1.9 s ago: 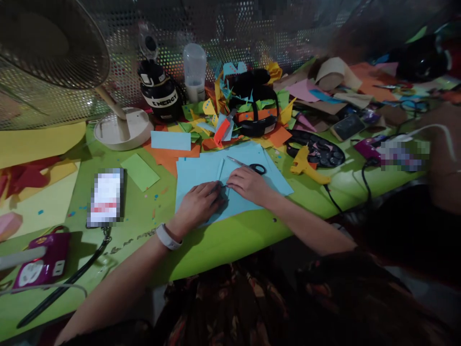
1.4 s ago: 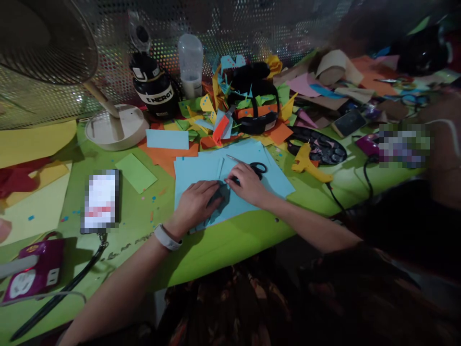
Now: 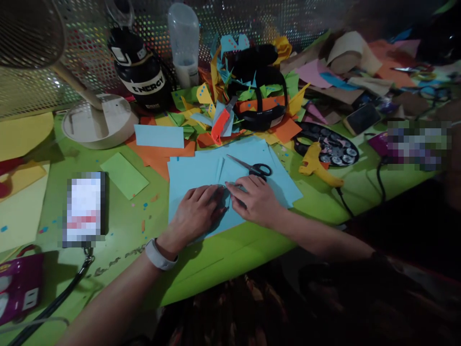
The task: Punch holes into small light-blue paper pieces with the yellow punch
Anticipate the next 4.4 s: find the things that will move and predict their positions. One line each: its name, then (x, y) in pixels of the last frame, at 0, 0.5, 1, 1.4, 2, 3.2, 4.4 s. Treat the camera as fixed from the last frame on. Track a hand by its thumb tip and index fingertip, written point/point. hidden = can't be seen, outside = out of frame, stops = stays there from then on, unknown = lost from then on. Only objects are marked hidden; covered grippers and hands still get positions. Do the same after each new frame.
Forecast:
left hand: (222, 208)/(224, 193) (222, 207)/(225, 192) (223, 206)/(225, 192) (222, 207)/(224, 192) (222, 207)/(224, 192) (231, 196)/(212, 198) (224, 197)/(209, 198)
right hand: (234, 195)/(227, 186) (227, 201)/(225, 186) (227, 198)/(227, 188) (225, 185)/(236, 193) stops

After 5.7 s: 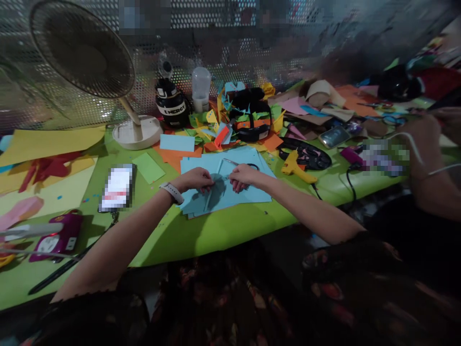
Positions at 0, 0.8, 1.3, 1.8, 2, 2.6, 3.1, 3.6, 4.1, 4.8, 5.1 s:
left hand: (217, 184)/(210, 185) (206, 196)/(210, 192) (214, 196)/(215, 191) (214, 196)/(215, 190) (214, 197)/(216, 191) (212, 197)/(215, 194) (213, 198)/(216, 192) (212, 196)/(216, 191) (210, 199)/(215, 194) (211, 198)/(216, 191) (210, 199)/(217, 191)
right hand: (228, 180)/(231, 183) (220, 188)/(222, 182) (219, 187)/(223, 182) (221, 189)/(219, 181) (220, 190)/(218, 183) (220, 187)/(216, 188) (218, 187)/(219, 181) (220, 189)/(219, 185) (220, 188)/(215, 190) stops

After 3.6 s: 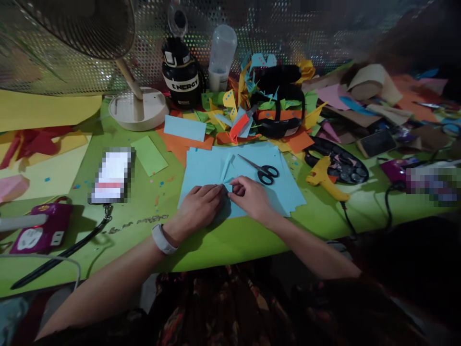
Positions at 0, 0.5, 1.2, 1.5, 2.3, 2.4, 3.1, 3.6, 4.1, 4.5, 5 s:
left hand: (220, 201)/(225, 194) (217, 203)/(223, 198) (219, 202)/(225, 194) (217, 203)/(225, 194) (219, 202)/(226, 192) (219, 202)/(225, 192) (224, 204)/(228, 189) (223, 203)/(227, 189) (225, 202)/(229, 189) (225, 204)/(229, 188) (223, 193)/(223, 184)
right hand: (230, 192)/(229, 187) (230, 193)/(224, 193) (232, 191)/(228, 193) (232, 193)/(227, 193) (238, 196)/(228, 197) (239, 195)/(229, 198) (240, 196)/(230, 198) (227, 190)/(236, 204) (233, 195)/(237, 203) (233, 195)/(240, 204) (229, 192)/(237, 205)

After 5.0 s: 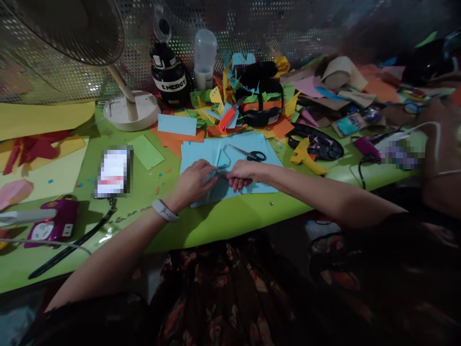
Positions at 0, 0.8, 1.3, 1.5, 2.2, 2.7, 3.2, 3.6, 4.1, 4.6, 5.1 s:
folded light-blue paper piece: (220, 170) (218, 173) (219, 172) (218, 168) (195, 143) (191, 158) (190, 155) (191, 156) (193, 152) stops
left hand: (217, 177)/(216, 171) (218, 173)/(208, 175) (216, 175)/(209, 175) (215, 175)/(211, 174) (204, 150)/(205, 151) (195, 149)/(196, 156) (201, 155)/(202, 164) (201, 154)/(200, 163) (207, 161)/(204, 162) stops
right hand: (223, 178)/(230, 186) (219, 179)/(229, 186) (222, 174)/(228, 179) (221, 169)/(222, 165) (204, 151)/(207, 153) (212, 164)/(204, 157) (207, 176)/(203, 173) (208, 168)/(208, 170) (210, 160)/(214, 166) stops

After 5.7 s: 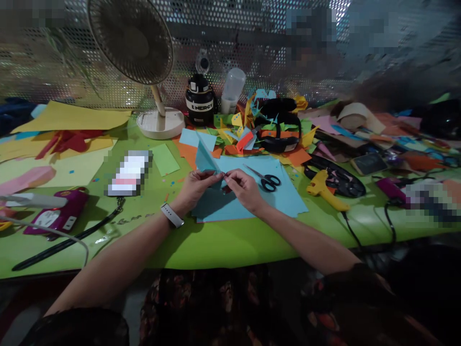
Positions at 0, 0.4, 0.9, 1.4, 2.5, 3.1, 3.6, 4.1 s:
folded light-blue paper piece: (210, 165) (209, 166) (207, 166) (207, 167) (224, 173) (226, 174) (227, 176) (227, 180)
left hand: (223, 176)/(221, 176) (223, 175)/(219, 176) (221, 175)/(218, 178) (222, 175)/(218, 177) (226, 183)/(224, 176) (220, 179)/(226, 177) (222, 182)/(230, 179) (224, 185)/(231, 184)
right hand: (224, 178)/(228, 184) (224, 176)/(229, 177) (220, 179)/(224, 188) (220, 179)/(224, 187) (236, 175)/(235, 177) (233, 174)/(233, 163) (232, 175)/(229, 172) (236, 178)/(230, 178)

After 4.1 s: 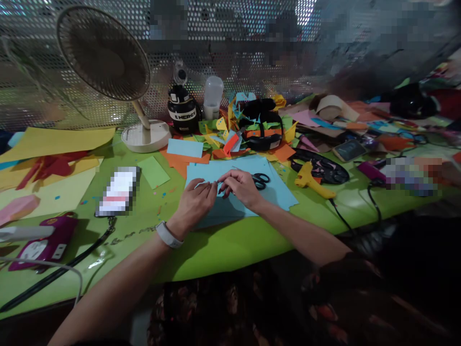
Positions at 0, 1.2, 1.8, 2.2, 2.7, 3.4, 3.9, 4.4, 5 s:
folded light-blue paper piece: (217, 185) (217, 189) (216, 192) (213, 199) (215, 198) (215, 200) (228, 205) (223, 198) (218, 195)
left hand: (214, 190)/(221, 189) (216, 187)/(216, 187) (216, 188)/(216, 191) (217, 189)/(214, 199) (219, 190)/(217, 197) (218, 189)/(214, 196) (222, 196)/(218, 206) (222, 187)/(215, 199) (218, 179)/(212, 189)
right hand: (224, 181)/(220, 183) (226, 165)/(223, 177) (222, 173)/(232, 183) (218, 182)/(227, 188) (219, 179)/(229, 187) (220, 179)/(228, 184) (218, 180)/(230, 185) (220, 172)/(227, 180) (230, 209)/(216, 206)

